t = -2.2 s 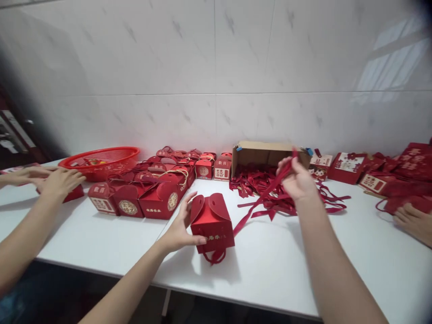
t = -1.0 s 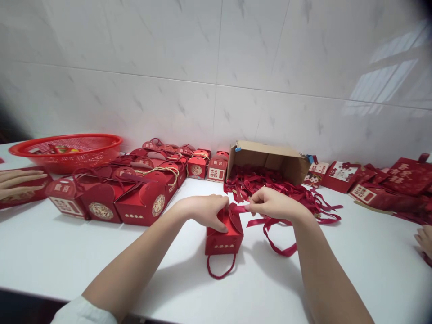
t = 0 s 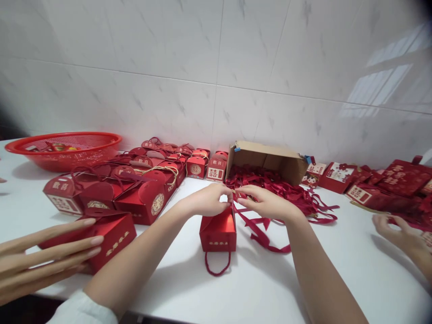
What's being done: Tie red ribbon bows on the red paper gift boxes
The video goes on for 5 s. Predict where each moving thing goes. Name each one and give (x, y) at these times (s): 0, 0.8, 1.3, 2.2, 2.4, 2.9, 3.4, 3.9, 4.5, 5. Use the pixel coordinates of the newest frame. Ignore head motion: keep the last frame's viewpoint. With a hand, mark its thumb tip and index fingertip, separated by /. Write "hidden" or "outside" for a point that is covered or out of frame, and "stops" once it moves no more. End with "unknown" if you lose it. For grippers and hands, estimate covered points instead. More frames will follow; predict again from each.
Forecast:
red paper gift box with cord handle: (219, 229) (222, 230) (228, 225) (231, 228) stops
red satin ribbon: (257, 232) (248, 213) (252, 225) (254, 231) (254, 231) (255, 232) (255, 233) (255, 232) (221, 200) (231, 205)
left hand: (230, 205)/(232, 207) (220, 220)/(211, 218) (223, 199)/(218, 200) (218, 205)/(222, 189) (217, 205)/(222, 190) (216, 208)/(222, 193) (216, 210)/(222, 199) (216, 207)/(218, 212) (197, 152)/(197, 159) (218, 199)/(212, 190)
right hand: (238, 202)/(233, 199) (273, 166)/(268, 170) (238, 181)/(237, 187) (236, 196)/(240, 206) (234, 198)/(238, 207) (233, 200)/(238, 210) (226, 200)/(228, 209) (224, 201)/(222, 208) (256, 223)/(262, 225) (267, 211)/(253, 207)

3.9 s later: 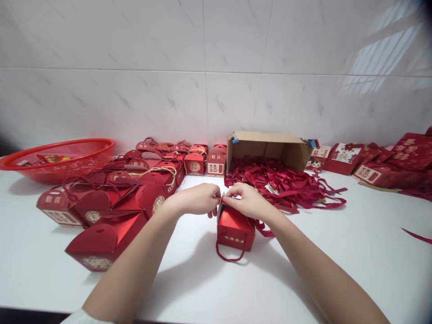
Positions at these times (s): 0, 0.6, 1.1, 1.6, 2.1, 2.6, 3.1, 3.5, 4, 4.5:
red paper gift box with cord handle: (236, 226) (236, 225) (236, 225) (233, 224) (232, 224) (233, 225) (226, 228) (225, 228) (219, 230) (226, 231)
red satin ribbon: (261, 227) (221, 197) (233, 201) (232, 202) (233, 206) (234, 205) (231, 206) (228, 205) (223, 196) (223, 183)
left hand: (217, 205)/(219, 209) (187, 148)/(188, 156) (218, 197)/(211, 187) (217, 198)/(197, 203) (215, 205)/(199, 205) (219, 184)/(207, 190) (216, 177)/(209, 176) (211, 165)/(212, 159) (218, 146)/(218, 155) (224, 143)/(228, 154)
right hand: (225, 197)/(224, 204) (262, 217)/(268, 219) (272, 203)/(257, 200) (260, 201)/(256, 201) (255, 210)/(273, 210) (268, 192)/(283, 204) (276, 164)/(270, 175) (275, 165)/(265, 159) (253, 155)/(253, 140) (257, 142)/(254, 148)

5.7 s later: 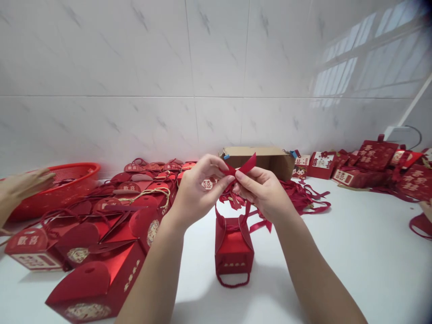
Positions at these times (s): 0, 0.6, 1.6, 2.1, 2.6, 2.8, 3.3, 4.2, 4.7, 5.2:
red paper gift box with cord handle: (234, 247) (233, 247) (236, 252) (238, 251) (236, 250) (235, 249) (234, 252) (235, 266) (234, 267) (234, 261)
red satin ribbon: (236, 175) (229, 187) (237, 234) (238, 233) (236, 233) (234, 231) (236, 232) (242, 238) (240, 229) (234, 232)
left hand: (233, 179)/(228, 169) (227, 174)/(230, 163) (209, 235)/(209, 219) (231, 240)/(216, 225) (231, 234)/(217, 234) (232, 235)/(218, 234) (230, 233)/(210, 241) (227, 240)/(216, 234) (238, 223)/(234, 230) (220, 234)/(212, 236)
right hand: (237, 174)/(233, 179) (243, 183)/(228, 184) (282, 229)/(279, 217) (246, 225)/(253, 235) (238, 237)/(245, 229) (239, 235)/(245, 230) (248, 229)/(257, 242) (264, 231)/(256, 224) (244, 235)/(239, 226) (238, 233)/(234, 236)

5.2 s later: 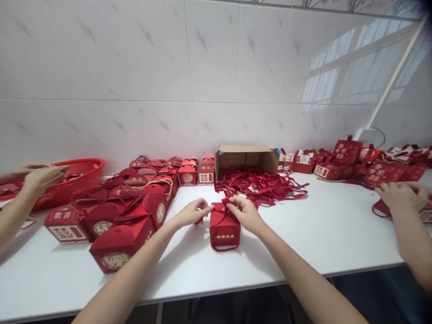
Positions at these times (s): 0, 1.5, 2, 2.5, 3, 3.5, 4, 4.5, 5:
red paper gift box with cord handle: (225, 226) (224, 230) (223, 229) (222, 232) (220, 233) (219, 235) stops
red satin ribbon: (225, 206) (224, 208) (220, 210) (221, 208) (223, 210) (223, 211) (224, 213) stops
left hand: (214, 207)/(208, 212) (224, 211)/(222, 210) (217, 213)/(219, 216) (218, 209)/(221, 210) (221, 214)/(224, 211) (222, 213)/(219, 209) (221, 215)/(221, 215) stops
right hand: (227, 204)/(225, 208) (226, 207)/(227, 210) (223, 213)/(221, 209) (223, 214)/(218, 217) (224, 216)/(218, 215) (228, 219)/(220, 216) (229, 222)/(221, 221) (228, 226)/(220, 218) (234, 218)/(227, 221)

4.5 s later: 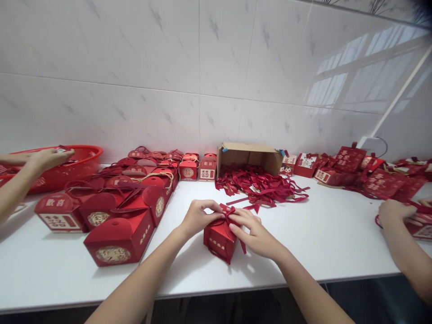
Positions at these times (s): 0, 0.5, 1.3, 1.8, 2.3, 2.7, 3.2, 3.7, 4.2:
red paper gift box with cord handle: (221, 236) (223, 237) (229, 236) (233, 235) (230, 240) (228, 241) (226, 238) (229, 236) (230, 236)
red satin ribbon: (227, 213) (229, 214) (233, 214) (235, 216) (231, 224) (228, 223) (226, 217) (231, 216) (233, 216)
left hand: (225, 214)/(223, 214) (225, 217)/(223, 217) (225, 213)/(229, 212) (220, 211)/(224, 212) (227, 215)/(222, 222) (227, 220)/(225, 220) (228, 214)/(221, 220) (233, 219)/(222, 224) (232, 221)/(218, 220)
right hand: (232, 226)/(223, 217) (239, 218)/(231, 220) (236, 214)/(225, 210) (239, 223)/(226, 223) (237, 232)/(220, 232) (240, 223)/(237, 222) (241, 220)/(241, 222) (239, 217)/(252, 217) (243, 214)/(256, 215)

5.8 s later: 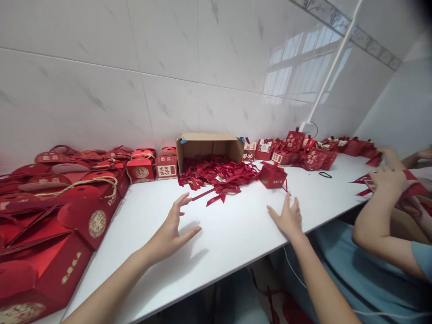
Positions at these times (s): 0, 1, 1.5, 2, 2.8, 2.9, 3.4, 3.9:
red paper gift box with gold emblem: (37, 274) (21, 291) (180, 218) (180, 213) stops
red satin ribbon: hidden hidden hidden (216, 182) (206, 172) (200, 175) (182, 175) (183, 203)
left hand: (197, 225)/(190, 194) (60, 286)/outside (179, 230)/(171, 198) (175, 227)/(168, 193) (170, 166)/(189, 176) (179, 155)/(192, 158) (147, 140)/(155, 148) (181, 163)/(170, 177)
right hand: (269, 206)/(286, 194) (270, 218)/(274, 210) (269, 216)/(272, 210) (212, 186)/(213, 186) (197, 161)/(187, 147) (191, 171)/(181, 151) (194, 187)/(181, 159) (182, 156)/(174, 160)

